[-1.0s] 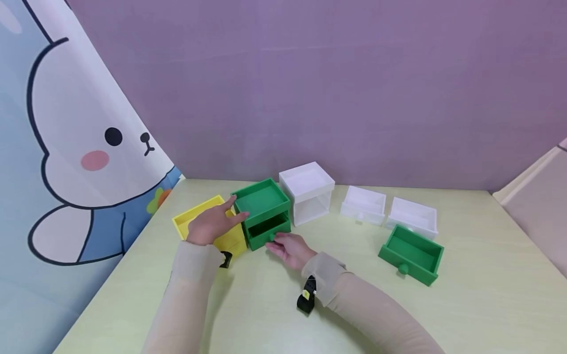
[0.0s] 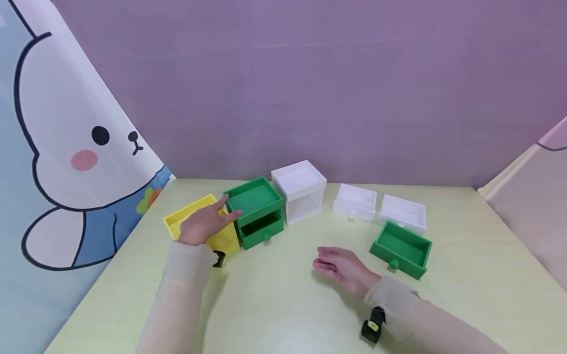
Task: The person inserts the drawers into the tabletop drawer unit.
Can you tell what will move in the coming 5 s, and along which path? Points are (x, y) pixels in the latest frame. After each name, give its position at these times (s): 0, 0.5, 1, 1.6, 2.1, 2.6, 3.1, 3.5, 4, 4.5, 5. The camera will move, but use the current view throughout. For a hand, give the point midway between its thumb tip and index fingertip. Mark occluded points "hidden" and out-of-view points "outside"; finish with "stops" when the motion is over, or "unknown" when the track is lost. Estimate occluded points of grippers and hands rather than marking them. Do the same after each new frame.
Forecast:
green drawer with knob: (400, 250) (400, 250) (400, 250) (402, 247) (407, 247) (405, 243) (380, 235) (350, 231) (314, 235) (281, 240) (270, 240)
right hand: (318, 253) (361, 261) (391, 267) (392, 269) (405, 266) (407, 264) (384, 257) (357, 253) (322, 256) (290, 259) (278, 261)

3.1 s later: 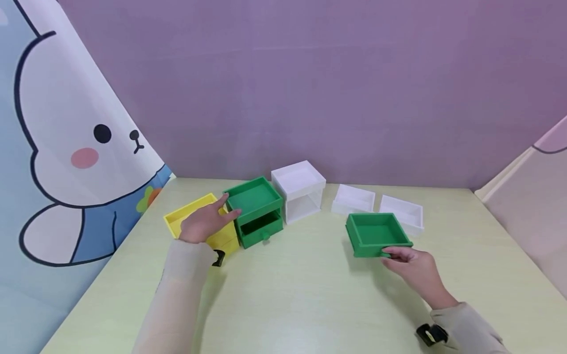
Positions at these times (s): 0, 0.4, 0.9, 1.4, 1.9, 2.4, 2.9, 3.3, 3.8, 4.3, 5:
green drawer with knob: (377, 235) (349, 230) (313, 234) (280, 238) (269, 239) (270, 236) stops
right hand: (381, 257) (355, 252) (321, 255) (289, 258) (277, 259) (276, 255) (275, 251) (273, 250) (272, 251) (270, 252) (275, 253)

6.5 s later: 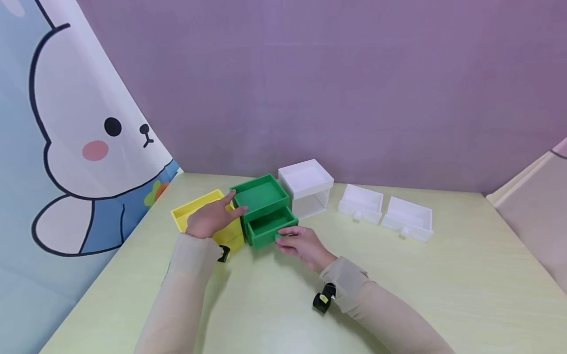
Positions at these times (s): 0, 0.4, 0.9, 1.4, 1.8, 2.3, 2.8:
green drawer with knob: (271, 227) (271, 226) (268, 224) (268, 222) (267, 219) (275, 216) (275, 216)
left hand: (238, 201) (239, 201) (238, 201) (239, 201) (239, 201) (241, 198) (285, 173)
right hand: (275, 238) (275, 233) (274, 230) (270, 227) (267, 223) (287, 218) (355, 217)

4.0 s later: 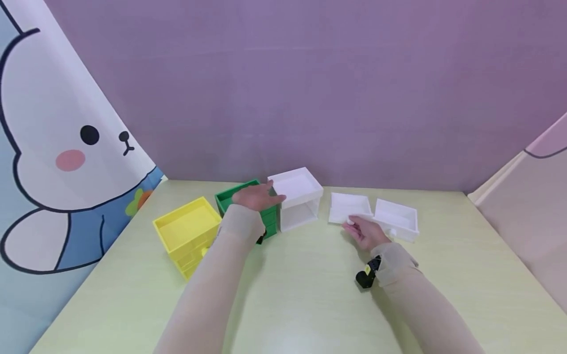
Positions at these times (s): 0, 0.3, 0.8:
white drawer with knob: (350, 209) (352, 217) (341, 238)
right hand: (347, 217) (352, 225) (346, 251)

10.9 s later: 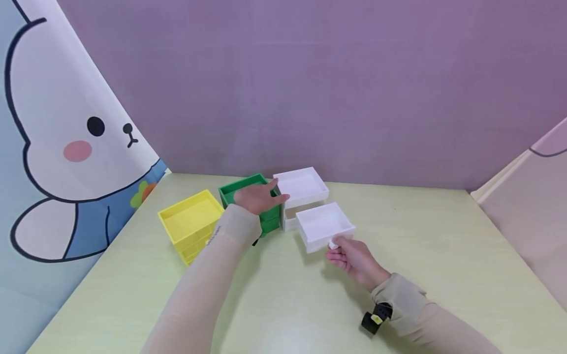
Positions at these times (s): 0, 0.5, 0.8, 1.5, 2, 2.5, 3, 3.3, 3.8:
white drawer with knob: (324, 226) (316, 224) (314, 222) (316, 219) (314, 217) (311, 214) (309, 209) stops
right hand: (329, 243) (321, 240) (319, 238) (321, 236) (318, 233) (315, 228) (310, 221) (306, 218) (304, 212)

